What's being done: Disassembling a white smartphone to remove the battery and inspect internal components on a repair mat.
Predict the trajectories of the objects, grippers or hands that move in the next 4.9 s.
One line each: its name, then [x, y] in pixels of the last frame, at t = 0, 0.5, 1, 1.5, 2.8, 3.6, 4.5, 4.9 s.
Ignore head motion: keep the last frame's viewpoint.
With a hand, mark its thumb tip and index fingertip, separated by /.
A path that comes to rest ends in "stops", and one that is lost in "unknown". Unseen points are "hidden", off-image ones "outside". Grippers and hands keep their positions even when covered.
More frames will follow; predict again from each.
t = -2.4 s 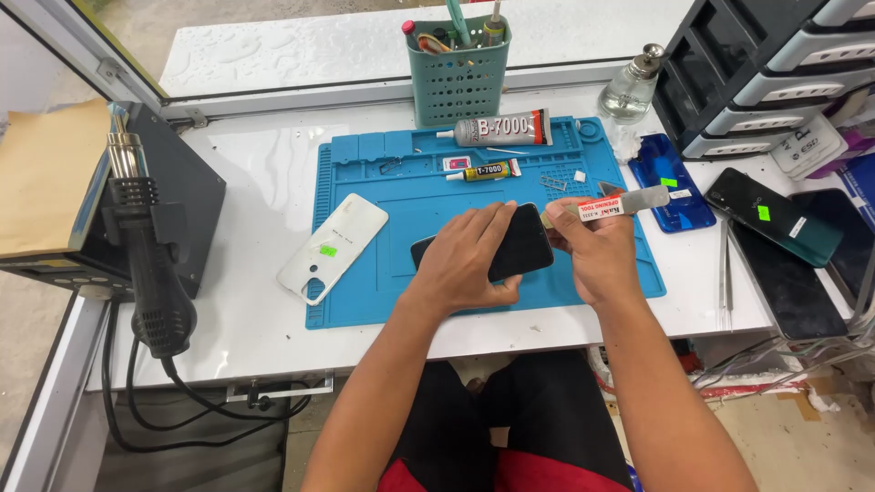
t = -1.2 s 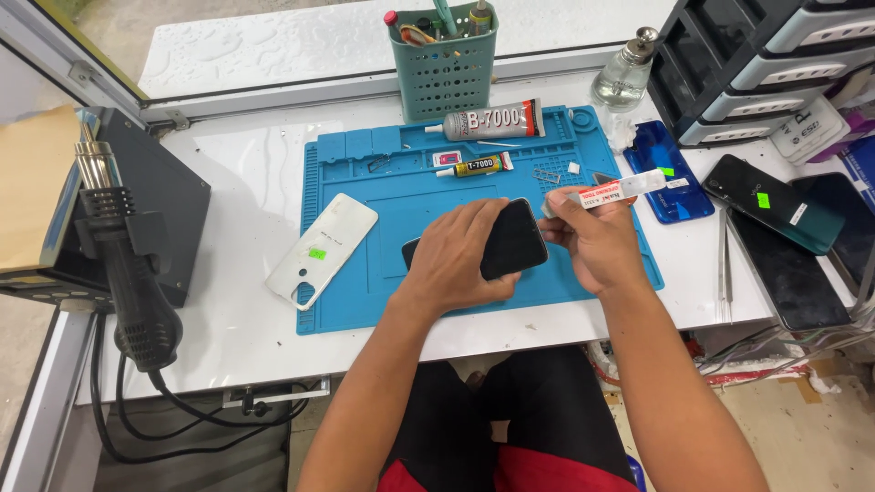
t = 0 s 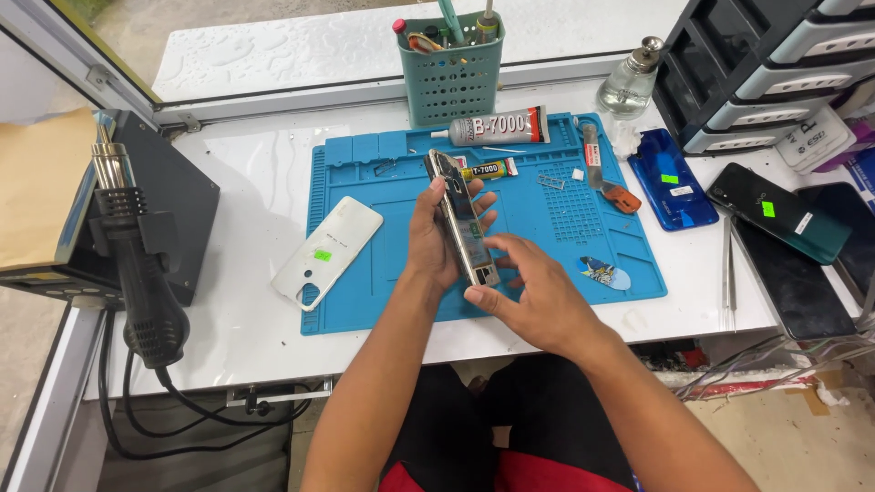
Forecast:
smartphone body with black screen and exposed battery: [458, 219] [461, 223] [460, 231] [465, 235] [456, 234] [457, 232] [467, 236] [474, 238]
white phone midframe: [468, 219] [478, 210] [481, 203] [497, 207] [561, 167] [588, 172] stops
left hand: [437, 178]/[472, 179] [426, 175]/[475, 175] [419, 183]/[473, 173] [446, 192]/[482, 176] [439, 203]/[469, 177] [438, 206]/[470, 174] [457, 220]/[494, 181] [485, 211]/[476, 207]
right hand: [462, 287]/[480, 243] [499, 266]/[494, 250] [501, 267]/[492, 252] [519, 271]/[506, 254] [549, 227]/[570, 211] [517, 261]/[524, 241] [502, 283]/[507, 256] [508, 285]/[519, 252]

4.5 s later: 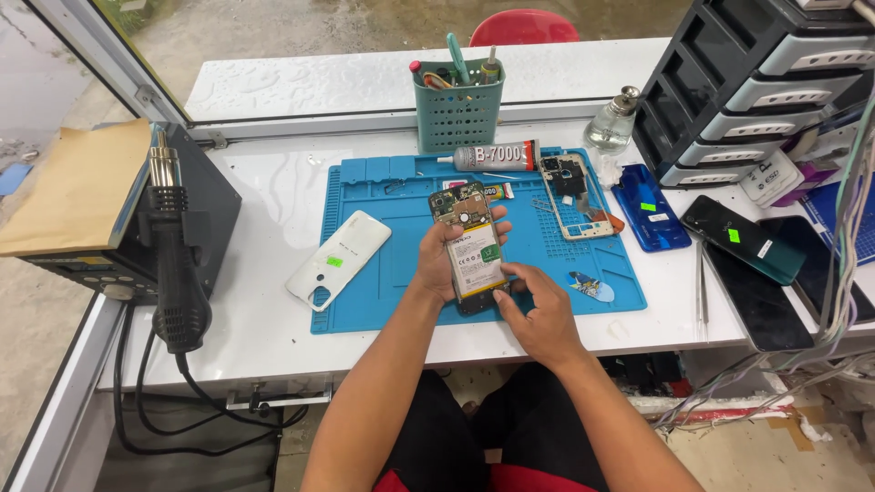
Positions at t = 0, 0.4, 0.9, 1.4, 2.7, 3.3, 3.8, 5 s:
left hand: [460, 233]/[494, 202] [485, 228]/[477, 224] [492, 227]/[478, 225] [491, 226]/[478, 226] [491, 234]/[483, 224] [493, 229]/[482, 222] [477, 250]/[499, 226] [483, 249]/[491, 231]
right hand: [499, 292]/[505, 268] [505, 294]/[515, 264] [501, 294]/[512, 266] [501, 293]/[511, 265] [499, 298]/[513, 272] [497, 297]/[511, 268] [525, 281]/[540, 263] [790, 362]/[805, 363]

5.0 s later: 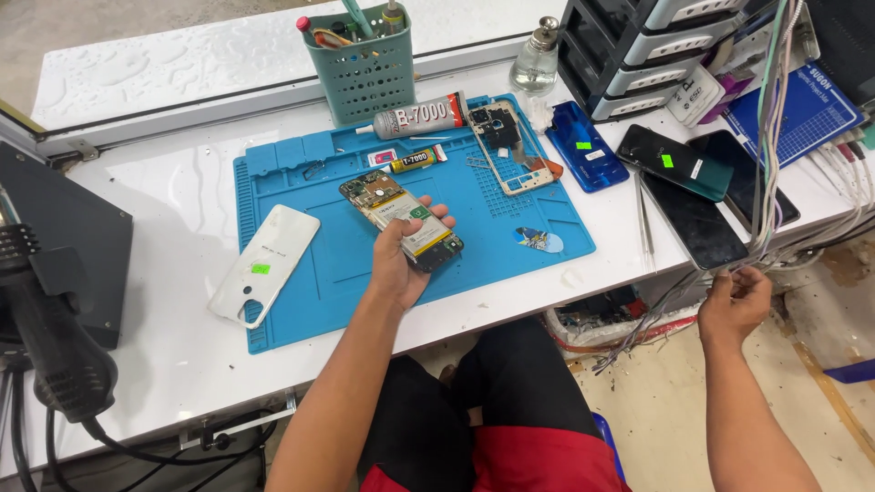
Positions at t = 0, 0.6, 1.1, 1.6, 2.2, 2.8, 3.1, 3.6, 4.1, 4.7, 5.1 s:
smartphone body with black screen and exposed battery: [402, 221] [394, 217] [383, 222] [384, 221] [377, 212] [373, 213] [372, 215] [370, 214] [356, 211] stops
lilac charging cable: [760, 239] [747, 288] [704, 305] [653, 326] [616, 329] [619, 332] [617, 338] [613, 329] [619, 323] [618, 314] [626, 310]
left hand: [419, 222]/[425, 200] [396, 211]/[416, 194] [381, 215]/[406, 196] [380, 215]/[407, 193] [366, 205]/[395, 188] [357, 203]/[391, 189] [363, 201]/[394, 186] [362, 201]/[391, 184] [367, 206]/[378, 179] [380, 215]/[382, 180] [380, 213]/[385, 179]
right hand: [728, 271]/[741, 270] [708, 330]/[703, 352] unknown

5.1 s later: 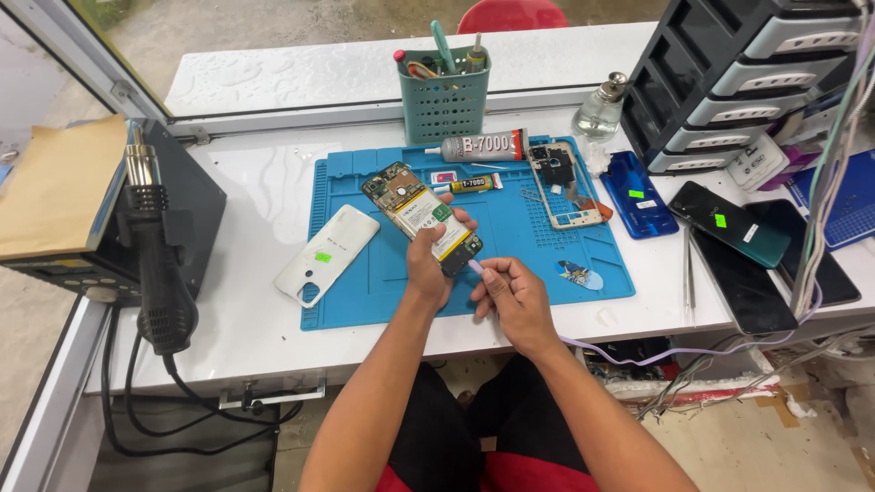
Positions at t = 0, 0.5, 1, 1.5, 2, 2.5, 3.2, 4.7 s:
smartphone body with black screen and exposed battery: [421, 219] [419, 218] [409, 232] [410, 232] [412, 231] [416, 226] [450, 212] [455, 212]
lilac charging cable: [663, 354] [679, 359] [679, 358] [670, 359] [670, 358] [670, 357] [683, 364] [680, 366]
left hand: [442, 226]/[449, 198] [402, 211]/[440, 192] [378, 213]/[420, 202] [383, 210]/[422, 201] [385, 209]/[425, 200] [380, 213]/[425, 198] [426, 212]/[429, 207] [438, 217]/[441, 191]
right hand: [485, 269]/[476, 267] [484, 286]/[470, 265] [479, 295]/[471, 284] [477, 295]/[472, 288] [476, 297]/[472, 288] [475, 298]/[471, 287] [498, 302]/[489, 282] [482, 282]/[485, 280]

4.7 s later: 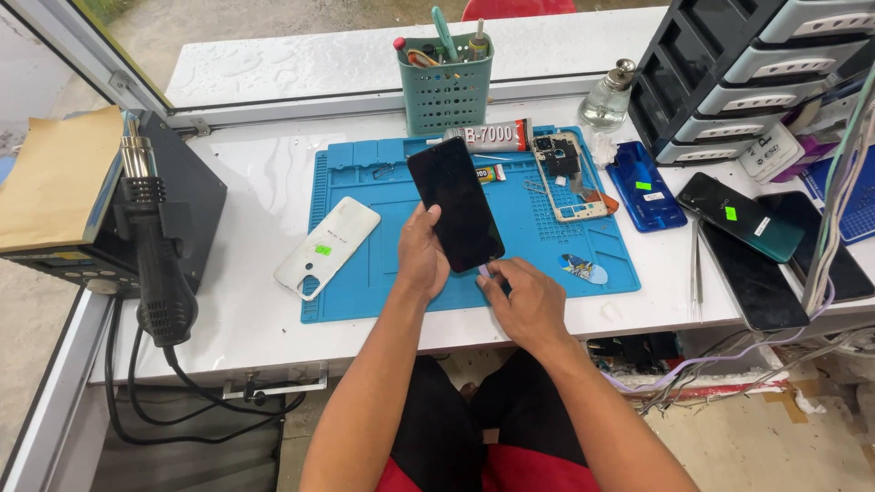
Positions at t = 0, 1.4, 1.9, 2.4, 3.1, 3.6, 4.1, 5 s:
left hand: [438, 209]/[443, 182] [439, 210]/[439, 188] [441, 213]/[442, 187] [439, 222]/[440, 191] [439, 226]/[438, 193] [436, 227]/[439, 193] [439, 226]/[442, 193] [433, 215]/[428, 196]

